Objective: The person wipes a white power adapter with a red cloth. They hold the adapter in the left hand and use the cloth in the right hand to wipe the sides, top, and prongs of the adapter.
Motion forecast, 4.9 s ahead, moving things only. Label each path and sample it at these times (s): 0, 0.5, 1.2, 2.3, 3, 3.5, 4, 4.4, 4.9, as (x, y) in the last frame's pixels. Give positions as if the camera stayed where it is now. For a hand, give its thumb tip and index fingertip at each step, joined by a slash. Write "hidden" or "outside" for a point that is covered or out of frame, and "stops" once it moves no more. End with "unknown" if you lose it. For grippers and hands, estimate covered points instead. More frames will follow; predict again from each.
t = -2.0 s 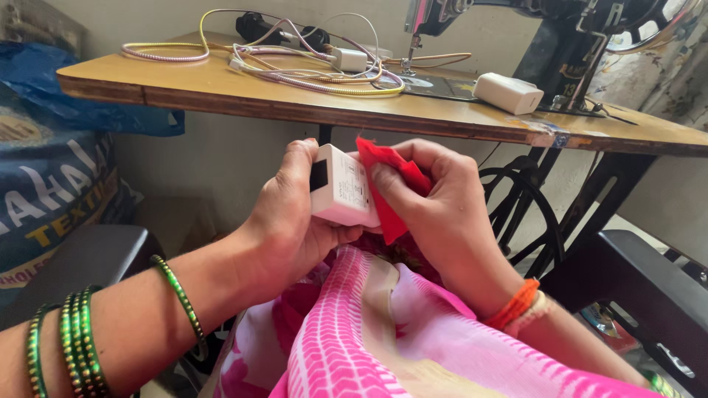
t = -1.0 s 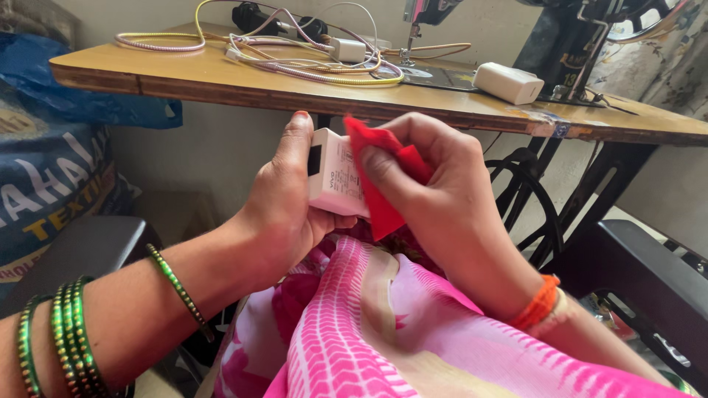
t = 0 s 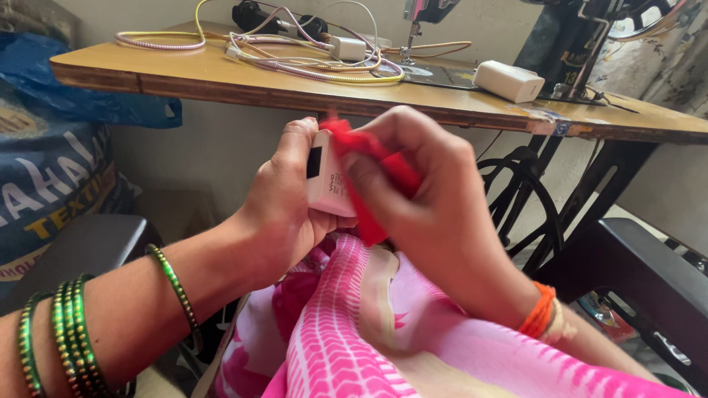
red cloth: (371, 175) (377, 171) (370, 179) (387, 181) (382, 177) (374, 179) (370, 181) (384, 178) (376, 178)
left hand: (300, 121)/(354, 141) (301, 117)/(358, 142) (298, 120)/(347, 141) (303, 116)/(357, 150) (305, 116)/(354, 155) (304, 119)/(351, 153) (306, 125)/(351, 155) (306, 127)/(357, 164) (307, 120)/(355, 158)
right hand: (354, 166)/(354, 160) (359, 154)/(361, 154) (348, 170)/(346, 159) (367, 162)/(369, 157) (359, 167)/(362, 158) (356, 172)/(357, 164) (353, 174)/(354, 167) (364, 163)/(367, 156) (355, 166)/(358, 159)

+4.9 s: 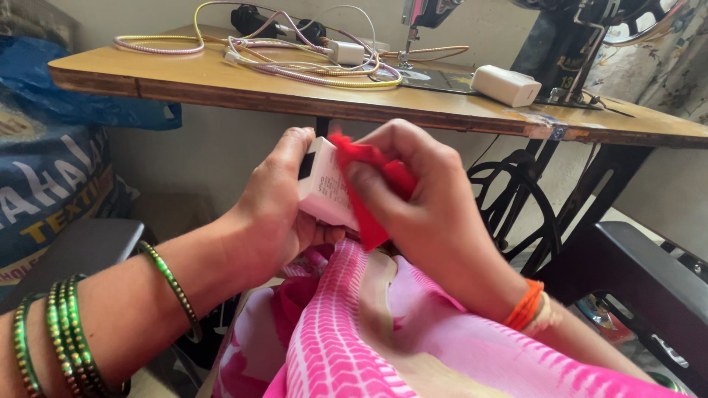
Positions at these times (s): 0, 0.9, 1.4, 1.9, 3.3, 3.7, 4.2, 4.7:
red cloth: (373, 182) (381, 180) (375, 180) (374, 176) (375, 178) (375, 177) (368, 169) (360, 172)
right hand: (352, 170)/(355, 163) (360, 161)/(361, 153) (352, 163)/(355, 156) (354, 169)/(353, 155) (357, 164)/(356, 153) (353, 161)/(352, 149) (349, 159)/(348, 150) (336, 177)/(336, 160)

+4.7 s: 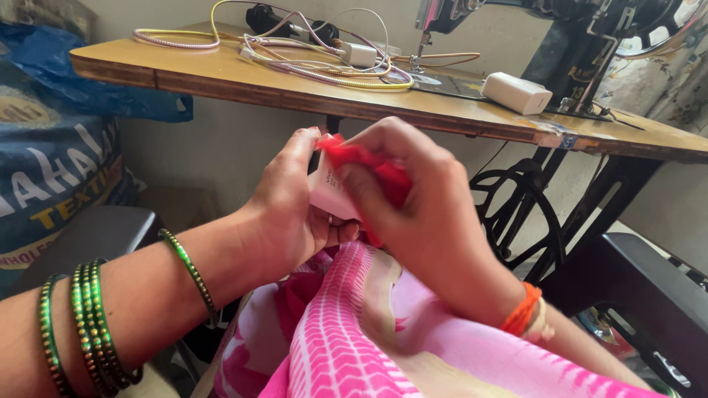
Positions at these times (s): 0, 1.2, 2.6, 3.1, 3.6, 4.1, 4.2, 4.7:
white power adapter: (330, 186) (340, 180) (338, 166) (344, 165) (316, 157) (304, 152) (303, 127) (319, 144)
red cloth: (373, 172) (387, 176) (425, 186) (439, 154) (393, 154) (382, 167) (381, 187) (403, 135)
left hand: (309, 128)/(353, 163) (306, 130)/(364, 169) (299, 101)/(370, 147) (326, 137)/(382, 154) (309, 141)/(349, 144) (300, 131)/(340, 129) (297, 113)/(343, 104) (308, 119)/(344, 124)
right hand: (349, 177)/(350, 160) (365, 157)/(366, 151) (406, 154)/(391, 162) (428, 118)/(412, 118) (383, 136)/(361, 137) (394, 158)/(364, 147) (394, 166)/(373, 156) (394, 106)/(378, 103)

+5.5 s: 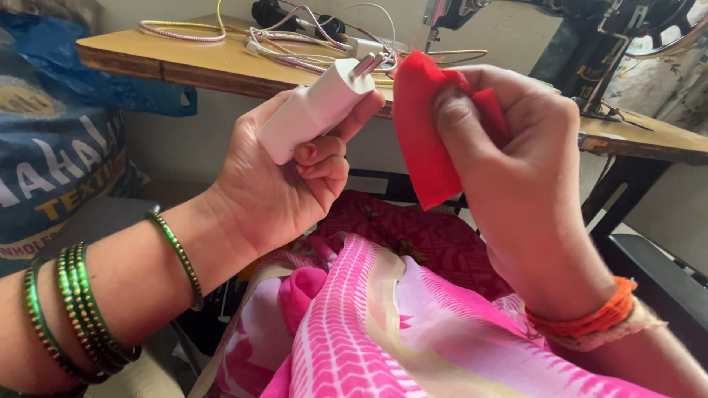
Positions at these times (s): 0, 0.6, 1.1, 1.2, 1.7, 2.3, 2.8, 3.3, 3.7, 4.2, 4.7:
white power adapter: (314, 112) (322, 131) (341, 131) (339, 134) (330, 140) (335, 120) (338, 130) (356, 142) (364, 134) (356, 136) (351, 140)
red cloth: (434, 128) (416, 140) (433, 124) (430, 126) (425, 142) (429, 147) (428, 141) (429, 142) (460, 138) (429, 147) (426, 150)
left hand: (304, 88)/(351, 84) (306, 85)/(347, 93) (328, 102)/(381, 120) (327, 110)/(376, 124) (331, 127)/(359, 136) (330, 131)/(359, 122) (337, 118)/(365, 123) (321, 104)/(356, 117) (318, 82)/(347, 97) (312, 77)/(340, 92) (305, 92)/(339, 97)
right hand: (441, 91)/(416, 95) (397, 101)/(392, 99) (425, 83)/(403, 79) (435, 96)/(407, 90) (416, 117)/(416, 106) (437, 114)/(429, 113) (426, 112)/(417, 88) (423, 98)/(413, 100) (469, 72)/(459, 74) (393, 135)/(400, 105) (402, 129)/(407, 113)

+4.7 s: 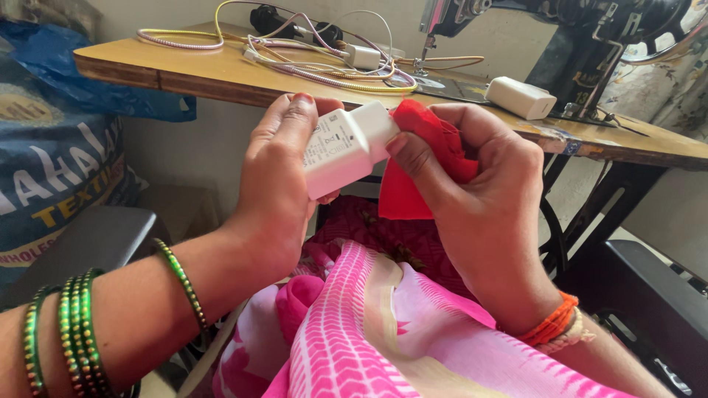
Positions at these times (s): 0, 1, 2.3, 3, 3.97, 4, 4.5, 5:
white power adapter: (346, 149) (352, 145) (349, 152) (376, 167) (385, 170) (383, 170) (383, 175) (368, 175)
red cloth: (420, 160) (449, 117) (404, 189) (427, 168) (435, 167) (432, 170) (442, 179) (432, 187)
left hand: (301, 103)/(334, 107) (345, 117)/(378, 136) (303, 123)/(329, 130) (345, 133)/(377, 160) (362, 152)/(384, 173) (363, 152)/(384, 173) (368, 158)/(396, 179) (340, 113)/(376, 181)
right hand: (397, 140)/(401, 124) (469, 69)/(445, 51) (387, 162)/(392, 154) (403, 138)/(406, 132) (423, 134)/(417, 134) (424, 136)/(417, 136) (446, 141)/(431, 146) (401, 161)/(405, 158)

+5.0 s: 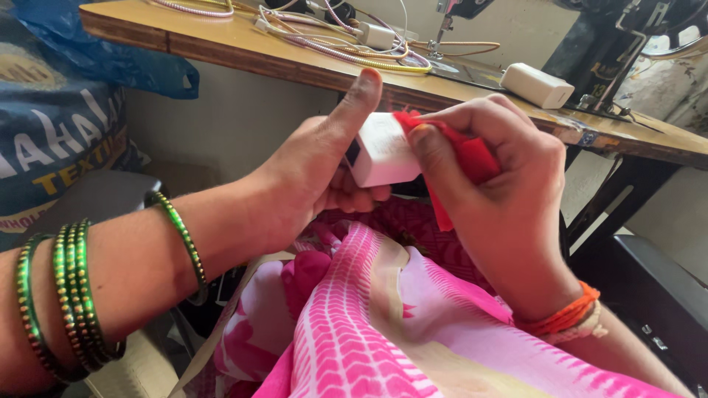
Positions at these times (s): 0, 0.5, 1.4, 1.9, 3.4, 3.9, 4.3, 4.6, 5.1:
white power adapter: (384, 149) (390, 136) (374, 129) (371, 127) (370, 118) (369, 124) (371, 121) (369, 126) (371, 127)
red cloth: (454, 163) (452, 159) (415, 164) (426, 152) (386, 178) (415, 163) (425, 158) (442, 152) (444, 154)
left hand: (359, 80)/(390, 157) (423, 144)/(425, 146) (345, 89)/(385, 129) (336, 86)/(391, 130) (328, 78)/(389, 139) (328, 76)/(384, 113) (324, 79)/(382, 115) (328, 73)/(386, 114) (318, 59)/(386, 115)
right hand: (423, 133)/(427, 131) (438, 113)/(430, 123) (381, 162)/(370, 141) (394, 156)/(382, 136) (352, 194)/(344, 167) (382, 167)/(379, 144) (388, 154)/(389, 137) (396, 127)/(402, 115) (398, 132)/(402, 116)

